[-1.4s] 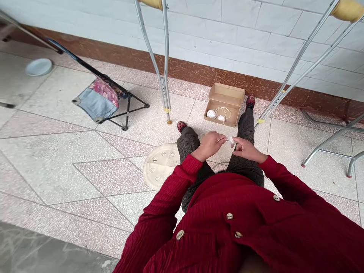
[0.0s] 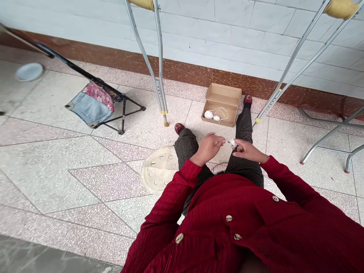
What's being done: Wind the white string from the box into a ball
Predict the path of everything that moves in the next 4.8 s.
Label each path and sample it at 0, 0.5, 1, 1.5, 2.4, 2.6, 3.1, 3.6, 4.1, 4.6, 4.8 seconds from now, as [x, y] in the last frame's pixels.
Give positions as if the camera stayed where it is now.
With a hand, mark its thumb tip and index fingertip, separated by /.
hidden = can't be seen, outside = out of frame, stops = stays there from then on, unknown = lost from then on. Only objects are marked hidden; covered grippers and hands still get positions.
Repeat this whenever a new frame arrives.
left hand: [225, 141]/[225, 148] [230, 145]/[231, 145] [231, 145]/[232, 141] [231, 147]/[230, 146] [230, 146]/[232, 143] [229, 146]/[230, 146] [227, 143]/[228, 143] [226, 144]/[228, 141] [225, 144]/[228, 142] [225, 143]/[228, 141] [228, 145]/[229, 141]
right hand: [232, 155]/[230, 146] [232, 148]/[230, 150] [231, 148]/[229, 150] [230, 146]/[232, 149] [227, 149]/[231, 149] [227, 148]/[230, 148] [228, 148]/[228, 141] [230, 149]/[229, 141] [232, 147]/[229, 138] [225, 152]/[227, 142] [228, 147]/[229, 143]

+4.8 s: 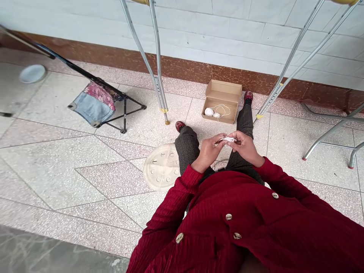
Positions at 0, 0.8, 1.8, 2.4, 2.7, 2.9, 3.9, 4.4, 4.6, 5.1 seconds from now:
small wound bundle of white string: [228, 140] [222, 141] [221, 144] [222, 147] [221, 146] [222, 147] [223, 144] [223, 151] [226, 144] [226, 140]
left hand: [227, 141]/[228, 138] [221, 139]/[222, 138] [220, 141]/[222, 142] [220, 146]/[221, 151] [219, 146]/[220, 149] [220, 145]/[221, 149] [223, 141]/[224, 141] [217, 136]/[218, 142] [221, 139]/[222, 145] [225, 149]/[226, 152]
right hand: [226, 143]/[228, 140] [237, 137]/[235, 131] [236, 138]/[234, 141] [218, 143]/[220, 143] [220, 142]/[218, 143] [222, 139]/[220, 139] [224, 143]/[220, 140] [223, 148]/[224, 145] [226, 143]/[228, 141] [228, 138]/[227, 140]

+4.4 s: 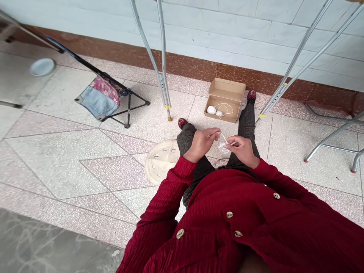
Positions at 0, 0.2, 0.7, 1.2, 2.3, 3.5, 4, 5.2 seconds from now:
small wound bundle of white string: [224, 148] [228, 141] [227, 137] [228, 141] [229, 138] [227, 150] [231, 148] hidden
left hand: [219, 133]/[219, 139] [223, 136]/[224, 142] [226, 146]/[228, 149] [226, 137]/[227, 142] [227, 145]/[226, 153] [224, 142]/[226, 146] [223, 147]/[225, 151] outside
right hand: [224, 145]/[225, 143] [228, 140]/[230, 139] [230, 135]/[229, 137] [230, 140]/[228, 140] [228, 137]/[228, 136] [230, 154]/[230, 148] [229, 151]/[231, 149] unknown

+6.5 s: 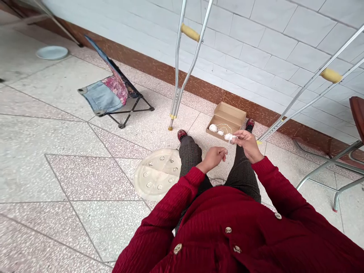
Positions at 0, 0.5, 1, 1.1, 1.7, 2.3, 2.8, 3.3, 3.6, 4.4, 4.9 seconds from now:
small wound bundle of white string: [230, 137] [227, 151] [233, 141] [233, 144] [230, 157] [235, 159] [243, 140] [239, 163] [241, 141] [237, 160] [242, 146]
left hand: [226, 151]/[227, 158] [222, 142]/[222, 148] [230, 158]/[229, 165] [229, 156]/[228, 163] [227, 147]/[227, 152] [228, 155]/[228, 161] [236, 163]/[236, 170] [233, 160]/[233, 166] [236, 163]/[235, 170] [230, 155]/[229, 162] [235, 170]/[232, 178]
right hand: [231, 140]/[234, 135] [226, 154]/[225, 148] [233, 142]/[232, 139] [234, 146]/[232, 144] [231, 162]/[233, 157] [235, 161]/[234, 159] [244, 143]/[247, 141] [241, 168]/[241, 163] [242, 146]/[245, 144] [240, 163]/[238, 155] [242, 150]/[241, 146]

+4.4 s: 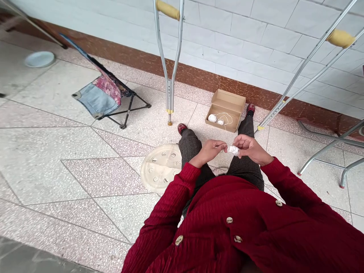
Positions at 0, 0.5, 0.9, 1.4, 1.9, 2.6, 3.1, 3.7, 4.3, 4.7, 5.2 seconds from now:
small wound bundle of white string: [233, 150] [239, 135] [235, 158] [242, 135] [230, 161] [230, 142] [233, 146] [233, 140] [233, 149] [234, 136] [230, 156]
left hand: [226, 145]/[226, 152] [233, 159]/[231, 167] [226, 147]/[227, 154] [228, 155]/[225, 164] [226, 147]/[226, 154] [228, 153]/[225, 160] [230, 148]/[231, 153] [230, 158]/[229, 161] [230, 149]/[231, 156] [231, 157]/[231, 164] [228, 145]/[228, 152]
right hand: [236, 153]/[234, 145] [239, 138]/[238, 135] [236, 164]/[233, 158] [241, 137]/[243, 134] [233, 163]/[233, 159] [232, 144]/[230, 141] [234, 150]/[235, 146] [236, 142]/[235, 140] [236, 152]/[236, 145] [235, 138]/[234, 135] [233, 157]/[233, 147]

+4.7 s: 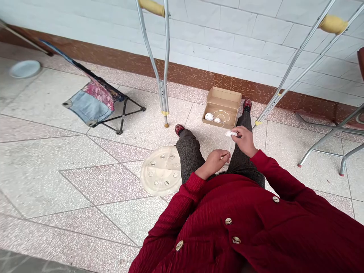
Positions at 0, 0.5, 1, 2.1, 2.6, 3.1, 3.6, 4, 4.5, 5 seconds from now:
small wound bundle of white string: [230, 134] [228, 154] [231, 138] [231, 150] [233, 141] [230, 154] [239, 129] [231, 155] [226, 146] [227, 150]
left hand: [229, 155]/[229, 162] [225, 143]/[225, 150] [232, 156]/[230, 163] [226, 152]/[227, 155] [231, 150]/[231, 158] [225, 150]/[224, 154] [233, 154]/[233, 160] [223, 149]/[224, 155] [221, 150]/[223, 149] [220, 151]/[223, 149]
right hand: [232, 135]/[230, 133] [230, 155]/[231, 145] [234, 140]/[234, 137] [234, 151]/[230, 149] [235, 143]/[240, 135] [235, 154]/[229, 151] [241, 132]/[243, 124] [234, 154]/[229, 151] [227, 148]/[227, 143] [226, 151]/[226, 146]

